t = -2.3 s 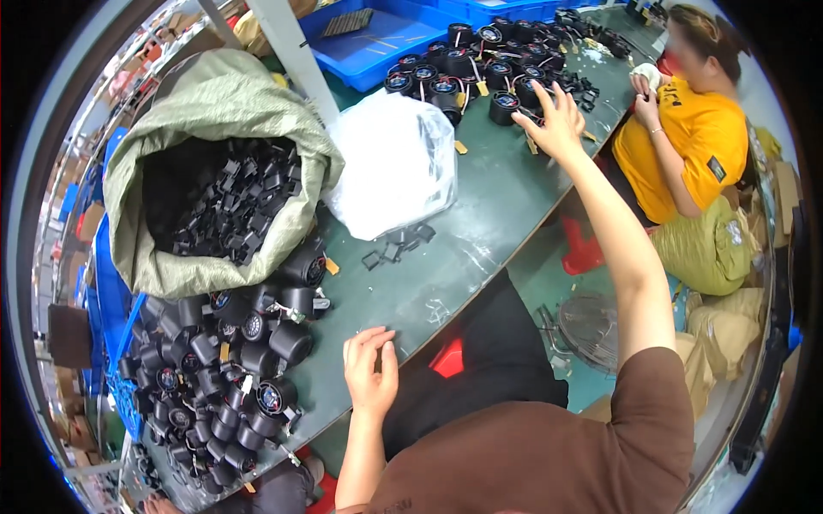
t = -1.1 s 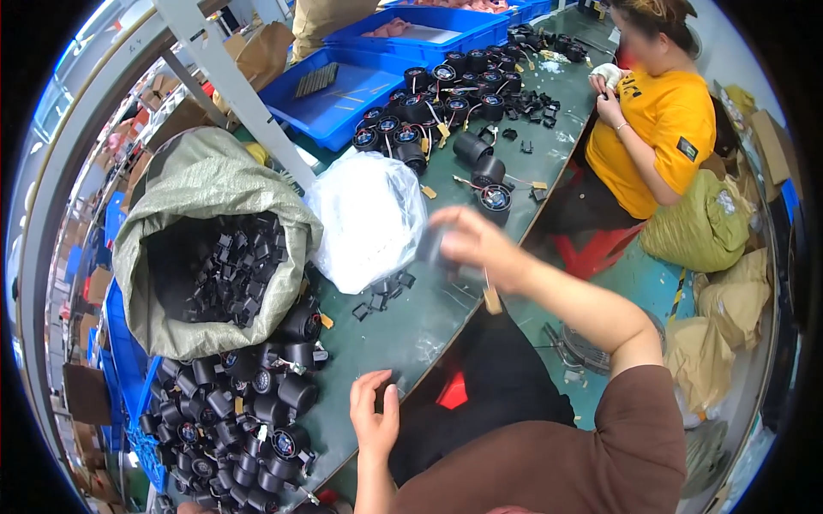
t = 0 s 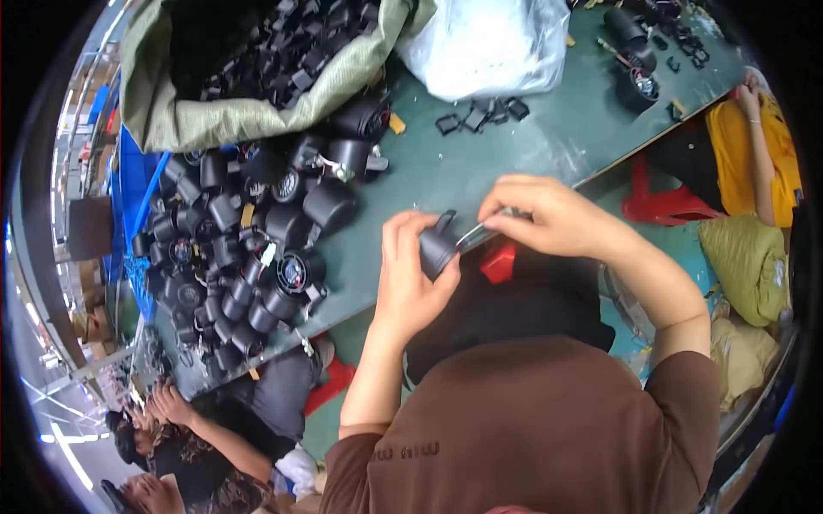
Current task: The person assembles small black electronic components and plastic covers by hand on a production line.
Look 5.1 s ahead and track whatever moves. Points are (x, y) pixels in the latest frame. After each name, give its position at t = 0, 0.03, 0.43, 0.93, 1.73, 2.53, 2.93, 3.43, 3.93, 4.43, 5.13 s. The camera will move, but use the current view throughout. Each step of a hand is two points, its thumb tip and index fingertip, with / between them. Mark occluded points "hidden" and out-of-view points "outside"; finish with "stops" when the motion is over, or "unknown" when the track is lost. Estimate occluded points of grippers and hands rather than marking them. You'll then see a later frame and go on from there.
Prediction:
black cylindrical housing with wires: (436, 249) (436, 250) (437, 262) (430, 244) (421, 246) (422, 239) (432, 240) (441, 244) (438, 247) (429, 267) (447, 269)
small black plastic cover: (517, 109) (517, 109) (517, 109) (517, 109) (523, 110) (472, 212) (443, 221) (444, 223) (441, 223) (424, 223) (433, 226)
left hand: (448, 258)/(431, 219) (449, 259)/(431, 219) (452, 254)/(441, 224) (436, 233)/(436, 221) (433, 235)/(430, 227) (432, 222)/(434, 209) (435, 227)/(436, 204) (457, 233)/(441, 208) (446, 232)/(441, 211) (414, 229)/(429, 223) (420, 224)/(438, 233)
right hand: (492, 229)/(485, 221) (494, 223)/(487, 215) (456, 245)/(443, 234) (453, 222)/(452, 216) (524, 115)/(526, 94) (484, 228)/(464, 196) (456, 240)/(441, 205) (459, 244)/(444, 208) (454, 241)/(449, 210) (453, 228)/(454, 219) (453, 228)/(454, 218)

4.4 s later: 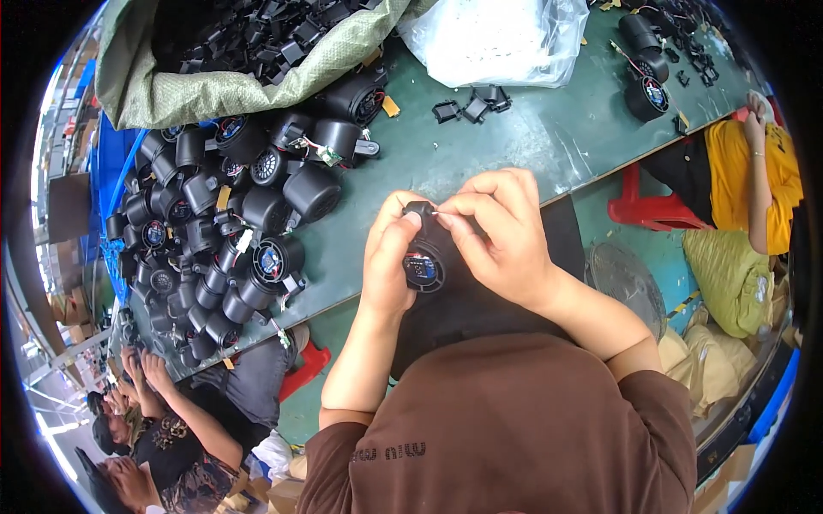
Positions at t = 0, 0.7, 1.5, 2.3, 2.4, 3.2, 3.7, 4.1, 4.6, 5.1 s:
black cylindrical housing with wires: (423, 261) (441, 262) (433, 262) (441, 263) (437, 263) (425, 232) (432, 236) (433, 243) (433, 242) (431, 235)
left hand: (408, 216)/(425, 211) (414, 211)/(432, 221) (406, 203)/(433, 215) (417, 217)/(448, 194) (410, 218)/(443, 184) (430, 216)/(424, 163) (440, 233)/(416, 175) (454, 242)/(428, 188) stops
right hand: (452, 219)/(454, 210) (450, 219)/(453, 209) (456, 218)/(459, 209) (459, 222)/(459, 213) (457, 224)/(458, 214) (461, 229)/(457, 211) (453, 237)/(445, 210) (451, 231)/(443, 197) (447, 229)/(443, 197) (446, 221)/(441, 190)

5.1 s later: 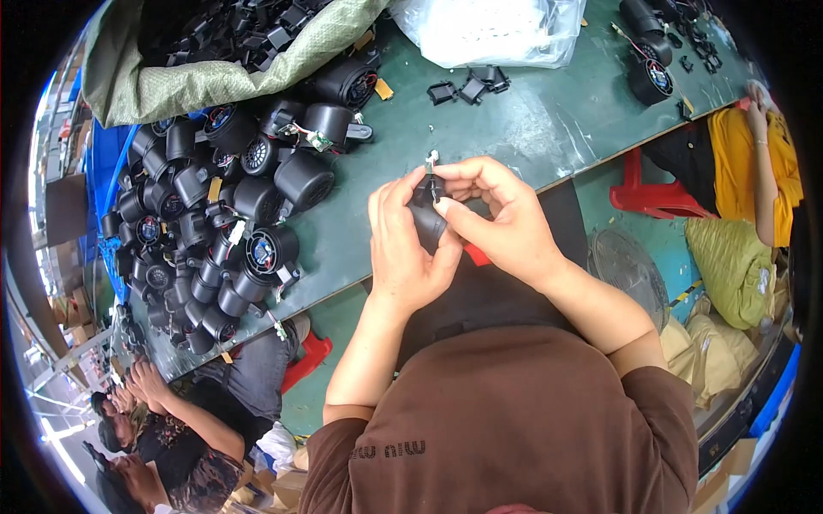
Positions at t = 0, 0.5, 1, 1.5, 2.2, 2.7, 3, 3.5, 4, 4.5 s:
black cylindrical housing with wires: (428, 221) (427, 219) (407, 214) (396, 239) (397, 246) (398, 247) (417, 247) (411, 246) (419, 215) (434, 191)
small black plastic cover: (430, 188) (427, 184) (407, 180) (383, 195) (394, 197) (397, 197) (406, 192) (411, 193) (425, 186) (448, 176)
left hand: (451, 228)/(421, 170) (448, 225)/(420, 168) (424, 208)/(397, 159) (364, 200)/(394, 178) (368, 198)/(402, 189) (375, 194)/(403, 188) (398, 199)/(415, 191) (396, 194)/(418, 187) (426, 200)/(417, 188) (448, 189)/(440, 167)
right hand: (444, 206)/(438, 174) (436, 203)/(437, 175) (430, 193)/(420, 172) (421, 203)/(406, 185) (424, 196)/(418, 191) (427, 206)/(429, 197) (433, 193)/(429, 196) (438, 199)/(436, 196) (453, 189)/(445, 186) (501, 28)/(501, 20)

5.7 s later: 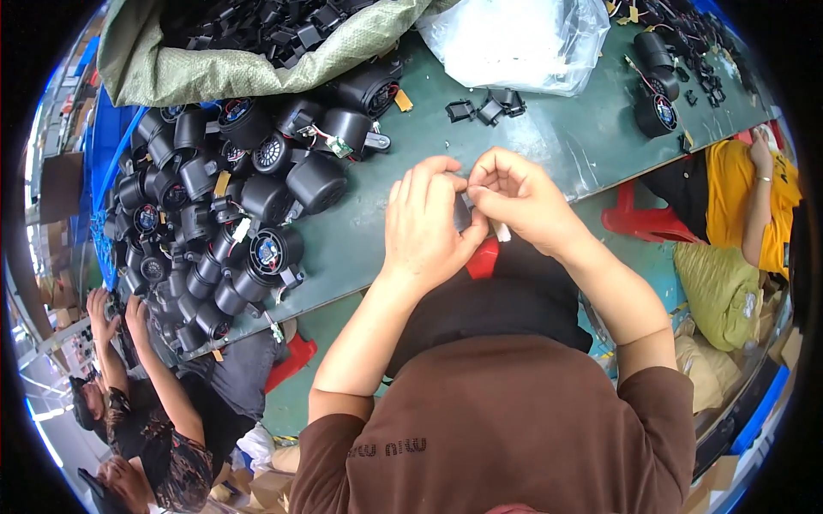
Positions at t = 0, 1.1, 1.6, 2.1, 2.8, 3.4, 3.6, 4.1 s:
black cylindrical housing with wires: (459, 212) (257, 203) (135, 215) hidden hidden hidden hidden hidden
left hand: (474, 208)/(463, 186) (286, 205)/(228, 185) (146, 198)/(111, 208) (166, 235)/(126, 235) (207, 308)/(194, 341) (181, 278)/(174, 309) (182, 279)/(174, 310) (307, 249)/(262, 239)
right hand: (470, 196)/(466, 186) (515, 160)/(496, 154) (515, 157)/(501, 153) (514, 154)/(498, 149) (515, 147)/(500, 142) (519, 144)/(502, 135) (520, 141)/(502, 133) (527, 150)/(511, 143)

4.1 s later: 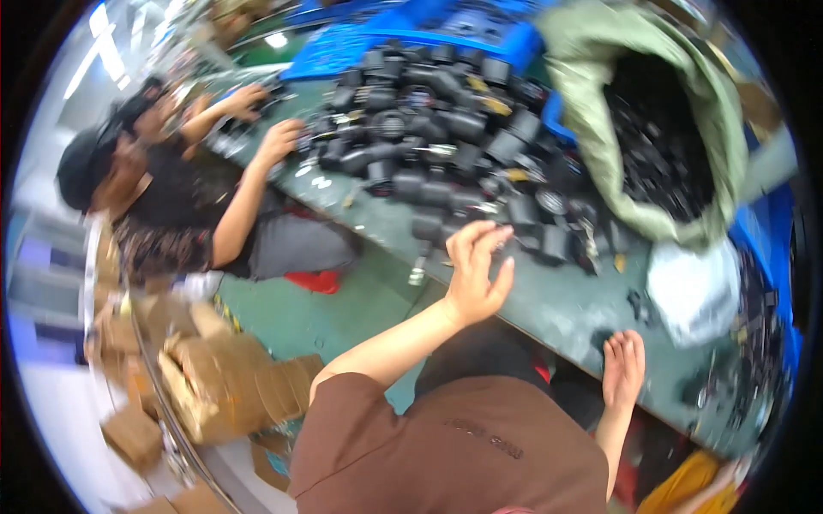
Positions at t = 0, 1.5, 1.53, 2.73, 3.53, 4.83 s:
black cylindrical housing with wires: (696, 393) (696, 385) (693, 382) (568, 325) (563, 310) (564, 317)
left hand: (505, 266)/(502, 233) (613, 328)/(634, 295) (614, 326)/(634, 294) (555, 325)/(562, 308) (566, 314)/(569, 301) (570, 313)/(573, 308)
right hand: (630, 344)/(626, 332) (685, 375)/(705, 385) (681, 373)/(702, 380) (601, 306)/(587, 300) (583, 330)/(586, 323) (584, 327)/(590, 320)

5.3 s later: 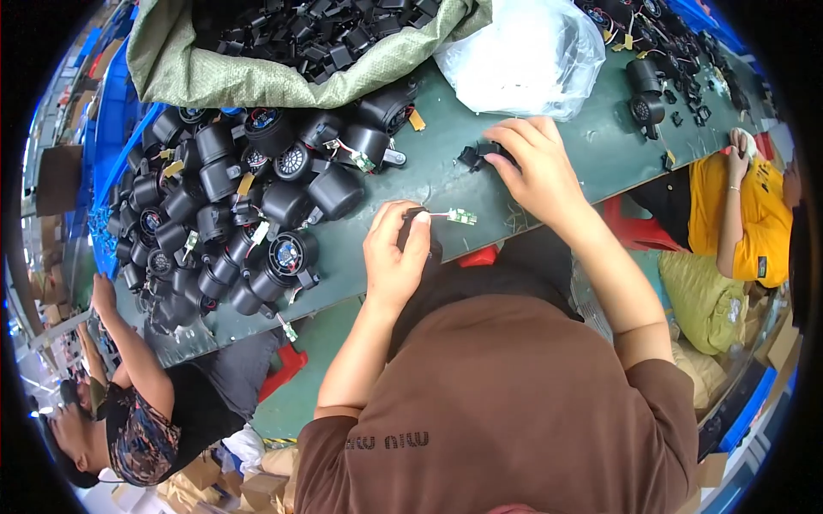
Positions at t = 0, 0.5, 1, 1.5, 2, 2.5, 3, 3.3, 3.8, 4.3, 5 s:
black cylindrical housing with wires: (417, 236) (427, 232) (446, 242) (414, 222) (423, 223) (433, 224) (425, 228) (428, 222) stops
small black plastic cover: (494, 150) (494, 123) (477, 210) (477, 184) (430, 201) (437, 203) (428, 208) (435, 204) stops
handful of small black plastic covers: hidden hidden hidden hidden hidden hidden hidden hidden hidden (321, 4) (421, 90)
left hand: (425, 219)/(420, 213) (433, 214)/(440, 212) (456, 232)/(461, 225) (410, 199)/(411, 193) (425, 209)/(425, 190) (438, 214)/(433, 194) (437, 214)/(426, 198) (443, 213)/(435, 192) stops
right hand: (497, 158)/(494, 137) (486, 130)/(484, 120) (486, 224)/(466, 203) (487, 201)/(471, 171) (442, 217)/(431, 191) (441, 222)/(442, 199) (452, 211)/(441, 201) (388, 47)/(393, 40) (325, 71)/(316, 5) (311, 19)/(287, 2) (407, 112)/(391, 76)

